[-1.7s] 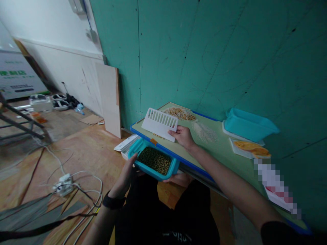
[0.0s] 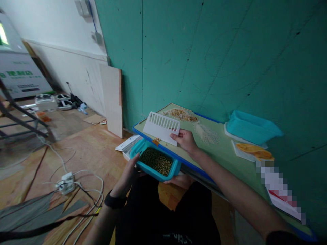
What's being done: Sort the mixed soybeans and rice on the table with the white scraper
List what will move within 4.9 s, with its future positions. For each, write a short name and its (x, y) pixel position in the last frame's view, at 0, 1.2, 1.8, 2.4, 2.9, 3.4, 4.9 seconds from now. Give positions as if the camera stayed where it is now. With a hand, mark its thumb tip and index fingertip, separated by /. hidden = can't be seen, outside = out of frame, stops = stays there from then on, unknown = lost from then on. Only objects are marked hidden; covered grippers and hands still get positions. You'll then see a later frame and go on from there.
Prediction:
white slotted scraper: (161, 128) (183, 141) (178, 140) (187, 124) (197, 128) (193, 130) (196, 136)
teal container holding beans: (155, 161) (156, 162) (156, 162) (156, 162) (161, 172) (165, 169) hidden
small bunch of loose soybeans: (158, 140) (166, 145) hidden hidden (173, 129) (174, 130) (178, 140)
left hand: (140, 153)/(143, 151) (140, 153)/(143, 152) (140, 153)/(144, 152) (140, 153)/(144, 152) (143, 161)/(149, 159) (152, 159)/(152, 155) unknown
right hand: (167, 135)/(169, 134) (191, 149)/(191, 149) (185, 149)/(184, 148) (193, 134)/(194, 132) (201, 133)/(204, 133) (199, 136)/(201, 135) (203, 142)/(205, 141)

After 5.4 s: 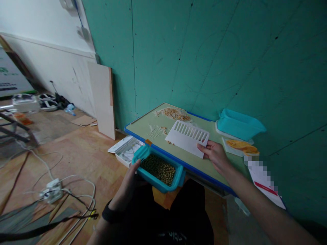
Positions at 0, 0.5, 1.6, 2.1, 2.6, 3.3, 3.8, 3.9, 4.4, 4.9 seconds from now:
white slotted scraper: (188, 138) (183, 129) (177, 130) (176, 132) (175, 133) (178, 140) (182, 145) (180, 142) (176, 135) (183, 120)
small bunch of loose soybeans: (170, 143) hidden (161, 136) (162, 140) (162, 143) (167, 150) hidden hidden hidden (163, 128)
right hand: (194, 145)/(196, 144) (188, 135)/(190, 135) (183, 136)/(186, 135) (183, 137)/(186, 136) (183, 140)/(185, 137) (186, 146)/(188, 145) (189, 152)/(190, 151) (186, 149)/(188, 148) (182, 144)/(184, 143) (187, 123)/(189, 124)

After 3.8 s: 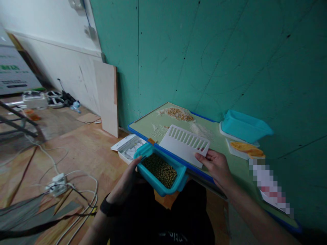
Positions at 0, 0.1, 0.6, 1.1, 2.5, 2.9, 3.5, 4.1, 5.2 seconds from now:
white slotted scraper: (185, 145) (183, 142) (180, 135) (186, 120) (180, 125) (182, 126) (181, 130) (182, 134) (182, 138)
small bunch of loose soybeans: hidden hidden hidden (166, 127) (164, 132) (165, 133) (165, 137) (166, 142) (164, 146)
right hand: (192, 153)/(193, 152) (190, 150)/(191, 149) (186, 144)/(187, 143) (190, 123)/(193, 124) (186, 131)/(189, 130) (187, 131)/(191, 130) (188, 135)/(191, 133) (189, 139)/(192, 138) (189, 144)/(192, 143)

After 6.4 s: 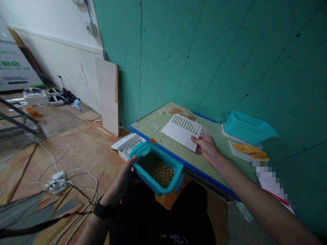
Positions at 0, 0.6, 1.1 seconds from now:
white slotted scraper: (182, 131) (177, 133) (176, 136)
small bunch of loose soybeans: (162, 137) (159, 139) (157, 142)
right hand: (186, 136)/(190, 136) (182, 138)/(186, 137) (182, 142)/(186, 141)

